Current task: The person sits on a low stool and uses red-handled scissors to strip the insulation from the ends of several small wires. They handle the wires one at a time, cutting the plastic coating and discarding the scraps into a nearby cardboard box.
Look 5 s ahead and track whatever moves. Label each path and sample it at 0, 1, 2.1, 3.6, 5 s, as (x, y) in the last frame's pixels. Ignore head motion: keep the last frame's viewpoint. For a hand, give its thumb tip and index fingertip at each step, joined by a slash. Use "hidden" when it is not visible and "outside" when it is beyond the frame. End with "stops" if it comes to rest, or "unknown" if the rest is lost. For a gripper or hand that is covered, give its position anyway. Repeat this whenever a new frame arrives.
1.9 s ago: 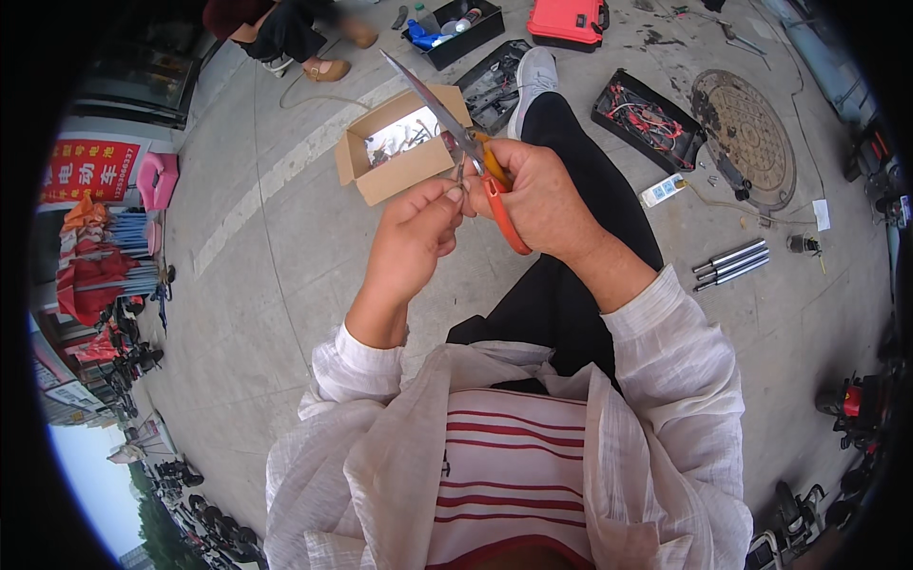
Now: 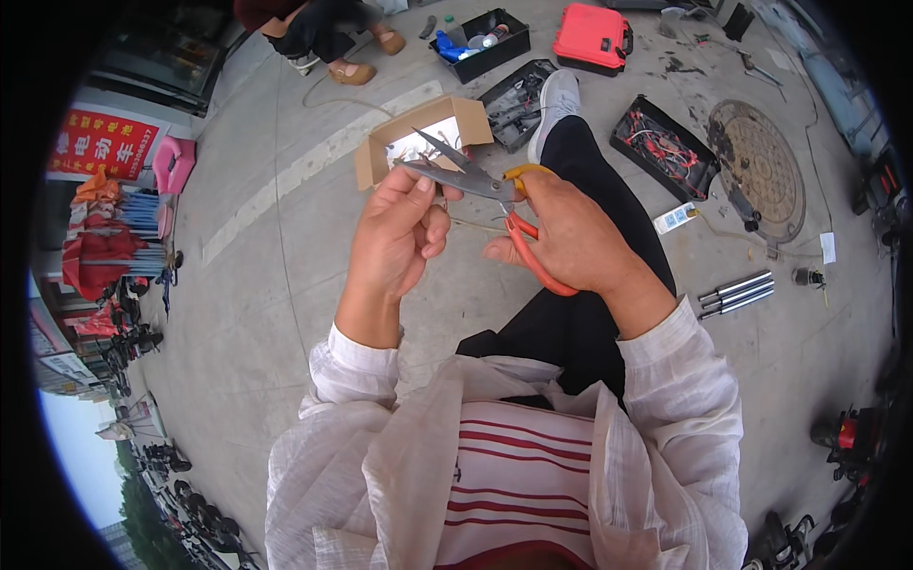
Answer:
red and yellow handled scissors: (498, 190) (489, 199) (494, 193) (522, 165) (483, 206)
short dark wire: (441, 201) hidden hidden (448, 174) hidden
left hand: (424, 173)/(439, 176) (466, 204)/(460, 181) (478, 198)/(474, 184) (453, 189)/(460, 192) (486, 212)/(487, 221)
right hand: (484, 258)/(526, 196) (478, 253)/(522, 212) (484, 246)/(520, 204) (488, 193)/(495, 194) (506, 210)/(523, 191)

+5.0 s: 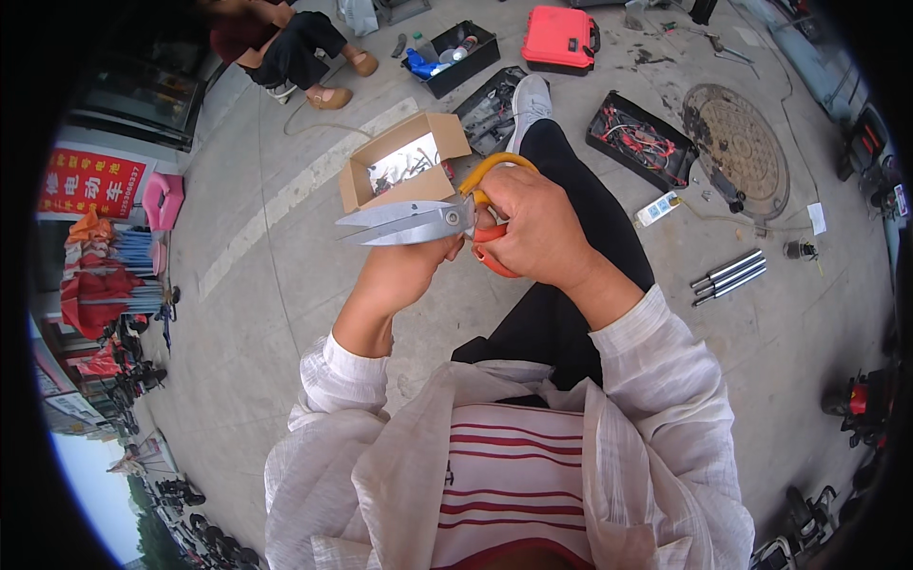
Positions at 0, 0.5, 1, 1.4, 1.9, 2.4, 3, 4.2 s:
red and yellow handled scissors: (454, 218) (473, 183) (460, 203) (458, 209) (473, 196) (485, 163) (497, 167) (504, 162)
short dark wire: hidden (396, 179) (394, 182) (393, 183) (391, 186) (437, 205) (445, 204) (452, 198)
left hand: (458, 223)/(460, 231) (393, 179)/(408, 181) (416, 199)/(423, 202) (440, 203)/(427, 203) (419, 197)/(404, 224) (415, 199)/(439, 193) (421, 196)/(432, 191) (437, 204)/(448, 194)
right hand: (476, 219)/(490, 199) (459, 228)/(499, 195) (448, 248)/(495, 214) (446, 253)/(489, 224) (450, 216)/(483, 227) (456, 213)/(452, 202) (461, 214)/(470, 219) (467, 203)/(477, 220)

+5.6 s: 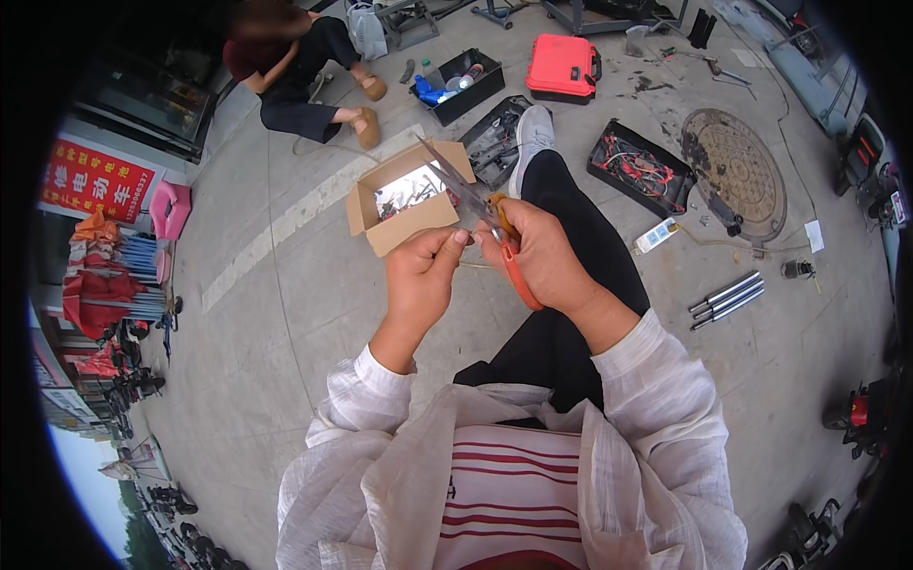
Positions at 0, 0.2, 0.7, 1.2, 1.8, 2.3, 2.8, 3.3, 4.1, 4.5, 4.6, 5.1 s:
red and yellow handled scissors: (484, 211) (459, 253) (479, 217) (505, 200) (501, 205) (497, 194) (496, 193) (501, 192) (502, 195) (492, 210) (484, 225) (493, 201)
short dark wire: (469, 235) (468, 233) (464, 229) (465, 227) (465, 238) (469, 250) (464, 247) (476, 257) (464, 244) (466, 238) (457, 238) (467, 246)
left hand: (464, 236)/(466, 242) (460, 230)/(468, 241) (454, 225)/(466, 232) (455, 235)/(464, 234) (459, 239)/(463, 240) (462, 248)/(461, 239) (457, 247)/(456, 242) (465, 273)/(463, 268) (454, 249)/(453, 245) (462, 255)/(460, 250) (451, 243)/(449, 240) (457, 254)/(456, 252)

